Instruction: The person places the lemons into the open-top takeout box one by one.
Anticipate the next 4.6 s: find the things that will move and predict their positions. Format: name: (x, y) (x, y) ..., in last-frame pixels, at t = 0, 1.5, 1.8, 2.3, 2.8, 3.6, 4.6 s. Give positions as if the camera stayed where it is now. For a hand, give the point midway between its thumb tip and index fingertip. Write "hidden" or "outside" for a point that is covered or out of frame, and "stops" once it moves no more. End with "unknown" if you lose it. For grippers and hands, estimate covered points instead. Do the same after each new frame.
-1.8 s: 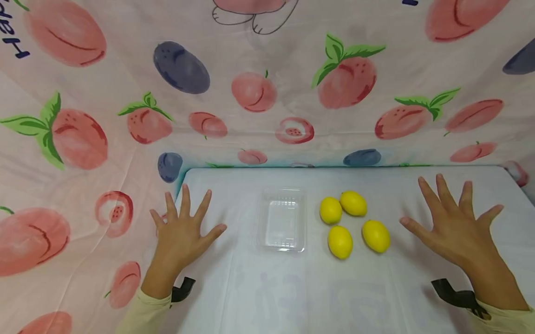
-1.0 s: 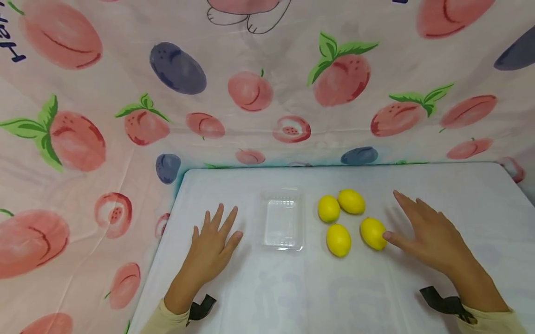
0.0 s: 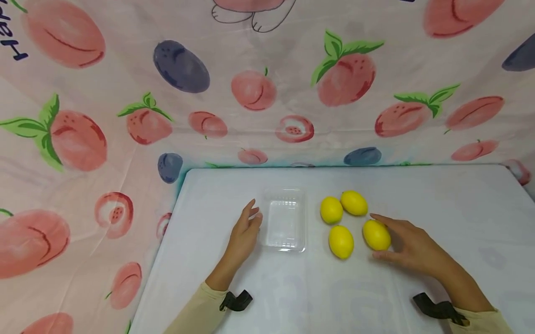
yellow lemon: (376, 235) (377, 234) (375, 235) (375, 233) (370, 220) (325, 204) (289, 199)
right hand: (372, 235) (374, 236) (371, 236) (372, 233) (366, 221) (322, 206) (286, 200)

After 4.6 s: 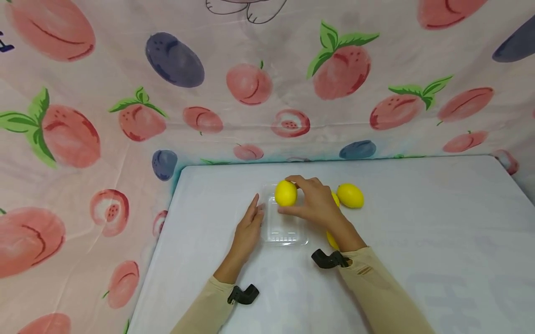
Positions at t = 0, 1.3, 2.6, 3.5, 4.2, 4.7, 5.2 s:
yellow lemon: (286, 194) (274, 202) (279, 203) stops
right hand: (284, 195) (272, 202) (275, 200) (312, 185) (345, 180) (349, 189) (349, 192)

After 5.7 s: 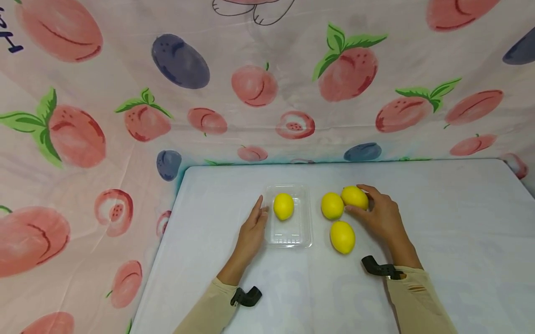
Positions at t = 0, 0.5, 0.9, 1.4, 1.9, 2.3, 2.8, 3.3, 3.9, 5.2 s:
yellow lemon: (354, 199) (358, 197) (359, 194) (344, 192) (324, 199) (308, 204) (291, 214) (285, 219) (282, 225) (282, 229)
right hand: (354, 195) (356, 193) (357, 190) (341, 190) (322, 197) (306, 204) (289, 213) (284, 219) (280, 225) (277, 228)

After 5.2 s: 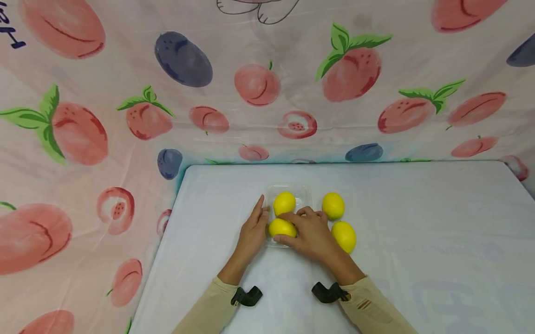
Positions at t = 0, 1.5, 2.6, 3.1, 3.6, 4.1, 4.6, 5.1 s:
right hand: (278, 228) (293, 214) (333, 199) (331, 204) (331, 206) (328, 204) (330, 200) (333, 197)

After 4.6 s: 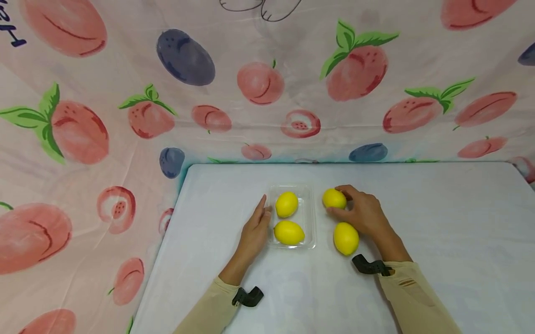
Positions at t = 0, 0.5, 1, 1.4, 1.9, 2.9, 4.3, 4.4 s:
yellow lemon: (334, 200) (334, 197) (335, 198) (331, 199) (325, 201) (308, 201) (299, 196) (299, 196)
right hand: (333, 199) (336, 196) (339, 193) (335, 195) (327, 195) (309, 199) (299, 192) (299, 192)

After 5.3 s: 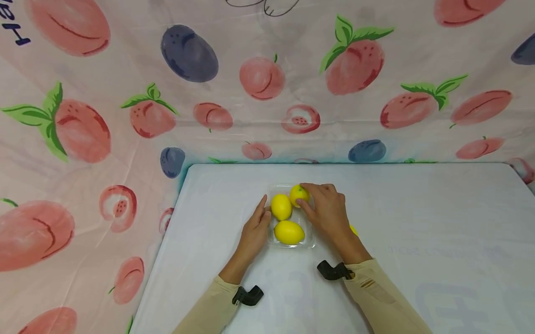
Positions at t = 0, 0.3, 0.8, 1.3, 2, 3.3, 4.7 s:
yellow lemon: (354, 231) (354, 231) (354, 231) (354, 231) (354, 231) (347, 238) (343, 223)
right hand: (300, 193) (300, 193) (300, 194) (305, 192) (341, 197) (343, 227) (340, 221)

